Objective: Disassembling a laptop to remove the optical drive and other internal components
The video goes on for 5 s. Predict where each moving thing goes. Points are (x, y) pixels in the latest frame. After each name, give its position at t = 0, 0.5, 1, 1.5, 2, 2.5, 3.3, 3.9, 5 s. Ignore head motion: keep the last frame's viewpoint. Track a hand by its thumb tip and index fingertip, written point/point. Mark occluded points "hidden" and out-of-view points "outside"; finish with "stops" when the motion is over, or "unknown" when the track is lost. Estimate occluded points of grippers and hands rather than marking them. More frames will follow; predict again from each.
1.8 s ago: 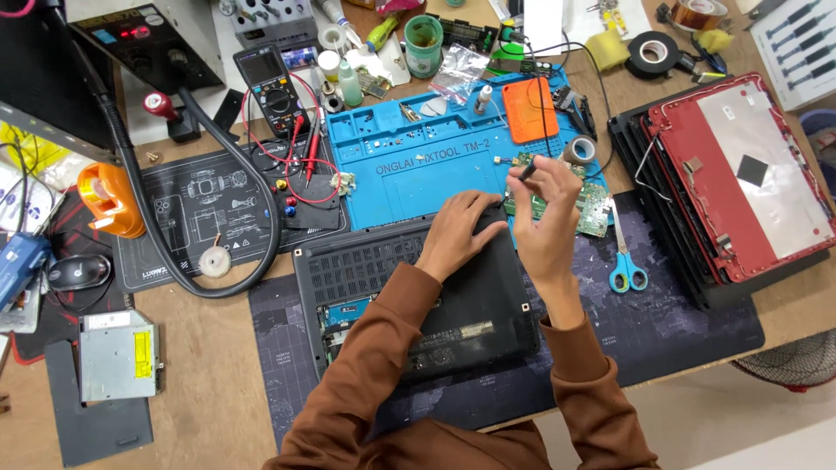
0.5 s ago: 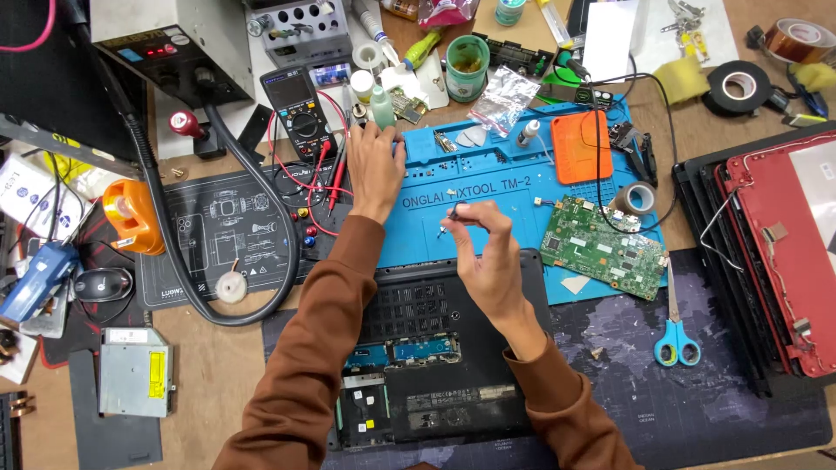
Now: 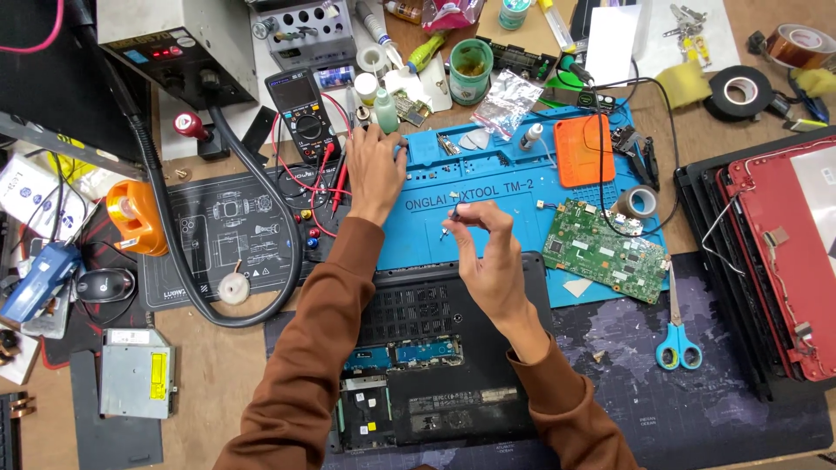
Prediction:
black and blue precision screwdriver: (453, 219) (451, 218) (447, 202) (452, 201) (484, 262) (460, 337) (453, 353) (468, 337) (472, 247)
left hand: (400, 151)/(402, 149) (401, 152)/(399, 151) (401, 153)/(399, 151) (401, 151)/(401, 151) (376, 225)/(377, 227) (359, 346)/(370, 349) (352, 358)/(365, 360) (357, 338)/(368, 345) (391, 145)/(394, 146)
right hand: (450, 223)/(464, 210) (448, 220)/(463, 200) (444, 198)/(454, 168) (448, 196)/(450, 170) (511, 254)/(520, 244) (499, 341)/(506, 323) (485, 352)/(490, 343) (503, 343)/(504, 329) (482, 250)/(480, 243)

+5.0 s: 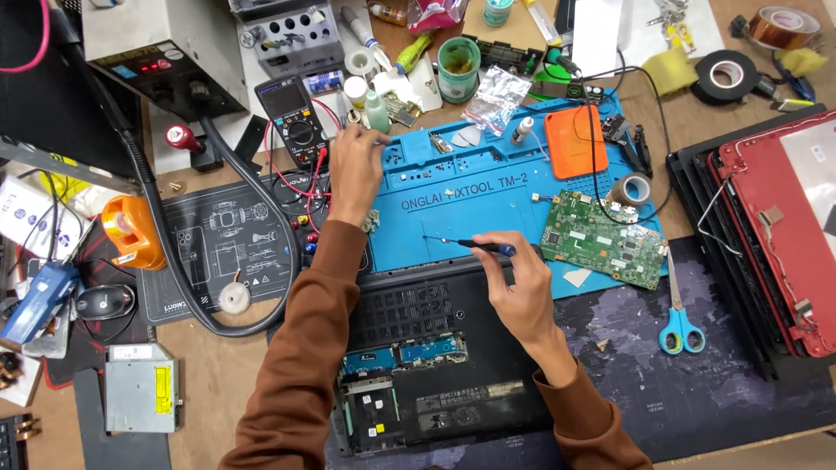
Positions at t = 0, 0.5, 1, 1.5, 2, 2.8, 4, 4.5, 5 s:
black laptop: (441, 355) (441, 355) (441, 355) (439, 353) (410, 363) (413, 314) (416, 352) (426, 361) (425, 362)
black and blue precision screwdriver: (470, 244) (468, 248) (522, 295) (463, 462) outside (517, 267) (435, 259) (455, 264) (408, 336)
left hand: (383, 148)/(387, 149) (389, 155)/(385, 156) (400, 177)/(398, 186) (418, 260)/(409, 271) (381, 259)/(381, 270) (301, 354)/(319, 368) (397, 428)/(394, 453) (391, 438)/(397, 456) (345, 324)/(355, 338)
right hand: (480, 247)/(477, 240) (476, 251)/(473, 244) (528, 292)/(516, 292) (439, 464)/outside (434, 467)/(416, 464) (487, 259)/(488, 277) (426, 264)/(431, 258) (449, 271)/(452, 262) (416, 338)/(416, 311)

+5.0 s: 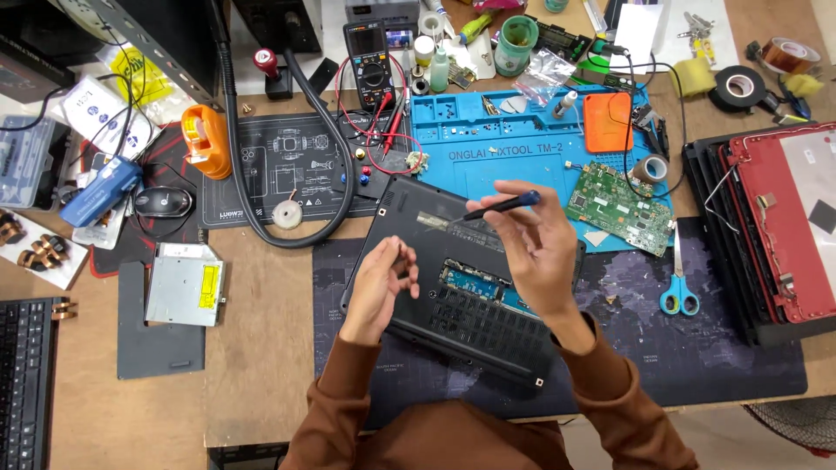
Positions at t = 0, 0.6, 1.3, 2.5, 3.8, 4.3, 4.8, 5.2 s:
black and blue precision screwdriver: (483, 211) (475, 226) (486, 197) (456, 161) (447, 159) (453, 166) (450, 169) (517, 168)
left hand: (395, 239)/(402, 252) (401, 233)/(412, 249) (401, 218)/(414, 232) (448, 207)/(429, 182) (448, 207)/(434, 182) (447, 206)/(433, 181) (448, 207)/(435, 182) (445, 195)/(432, 181)
right hand: (488, 216)/(495, 188) (490, 225)/(500, 213) (500, 195)/(514, 183) (447, 168)/(469, 147) (451, 152)/(452, 136) (451, 167)/(467, 154) (450, 174)/(459, 155) (519, 170)/(548, 160)

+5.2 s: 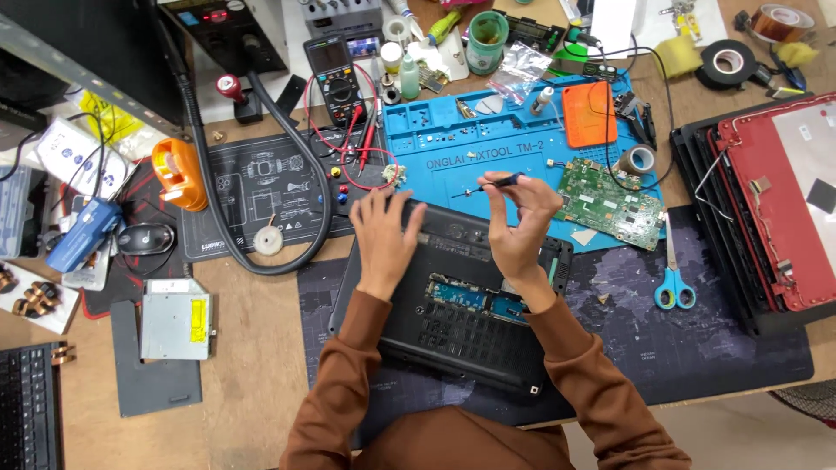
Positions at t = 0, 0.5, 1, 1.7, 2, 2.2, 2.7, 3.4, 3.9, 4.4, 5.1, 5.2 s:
black and blue precision screwdriver: (487, 185) (496, 197) (508, 203) (522, 211) (515, 223) (517, 225) (557, 230) (635, 251) (631, 247) stops
left hand: (424, 210)/(409, 196) (418, 132)/(416, 127) (411, 122)/(411, 117) (430, 214)/(419, 209) (429, 220)/(422, 213) (433, 223)/(426, 218) (460, 231)/(456, 208) (568, 269)/(559, 237) stops
right hand: (490, 186)/(517, 177) (488, 201)/(507, 198) (496, 206)/(522, 207) (543, 213)/(600, 215) (534, 224)/(592, 225) (536, 226)/(594, 226) (576, 228)/(634, 222) (647, 255)/(676, 249) (637, 251)/(664, 242) (631, 239)/(662, 236) (622, 241)/(656, 247) (634, 237)/(651, 234)

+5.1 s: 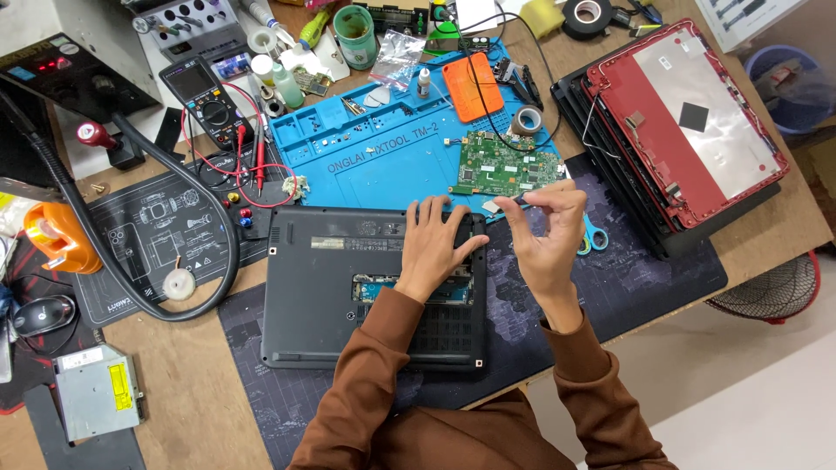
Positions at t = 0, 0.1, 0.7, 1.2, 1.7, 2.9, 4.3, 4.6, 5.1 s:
black and blue precision screwdriver: (515, 202) (507, 199) (506, 199) (502, 200) (504, 200) (434, 181) (372, 162) (374, 175) (379, 176)
left hand: (483, 235)/(464, 212) (483, 236)/(465, 213) (483, 235)/(463, 211) (483, 237)/(463, 211) (482, 235)/(463, 211) (413, 209)/(413, 193) (313, 128)/(312, 127) (308, 121)/(304, 120) (307, 192)/(300, 189)
right hand: (506, 200)/(534, 198) (509, 194)/(521, 187) (502, 194)/(524, 183) (510, 190)/(521, 186) (498, 192)/(522, 187) (443, 178)/(477, 164) (375, 163)/(392, 148) (373, 179)/(388, 169) (382, 172)/(405, 156)

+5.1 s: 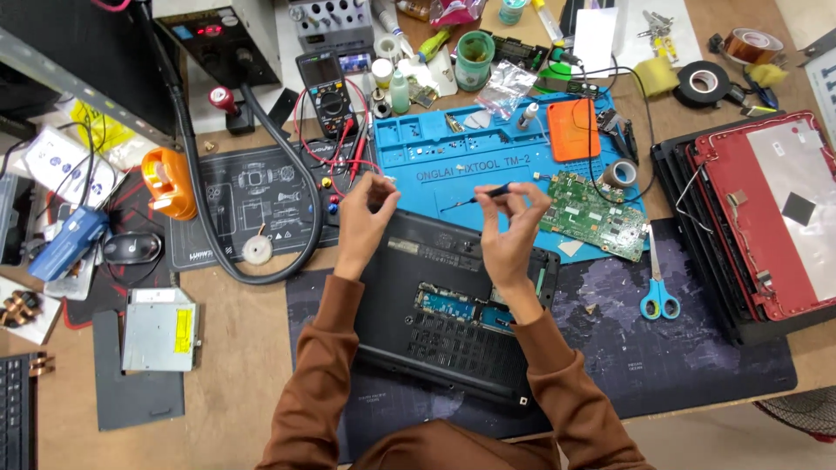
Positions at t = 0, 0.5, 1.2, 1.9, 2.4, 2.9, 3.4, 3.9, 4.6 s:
black and blue precision screwdriver: (481, 197) (446, 221) (413, 247) (428, 251) (452, 255) (485, 237) (513, 237) (565, 260) (543, 313)
left hand: (399, 194)/(394, 191) (352, 236)/(340, 235) (338, 270)/(329, 271) (360, 271)/(351, 269) (378, 264)/(369, 262) (382, 198)/(377, 196) (403, 133)/(410, 132) (389, 167)/(385, 171) (369, 267)/(341, 245)
right hand: (483, 194)/(512, 185) (475, 217)/(524, 208) (434, 239)/(480, 224) (443, 246)/(490, 221) (469, 250)/(470, 244) (504, 235)/(503, 234) (530, 238)/(530, 234) (566, 267)/(543, 277) (539, 294)/(530, 307)

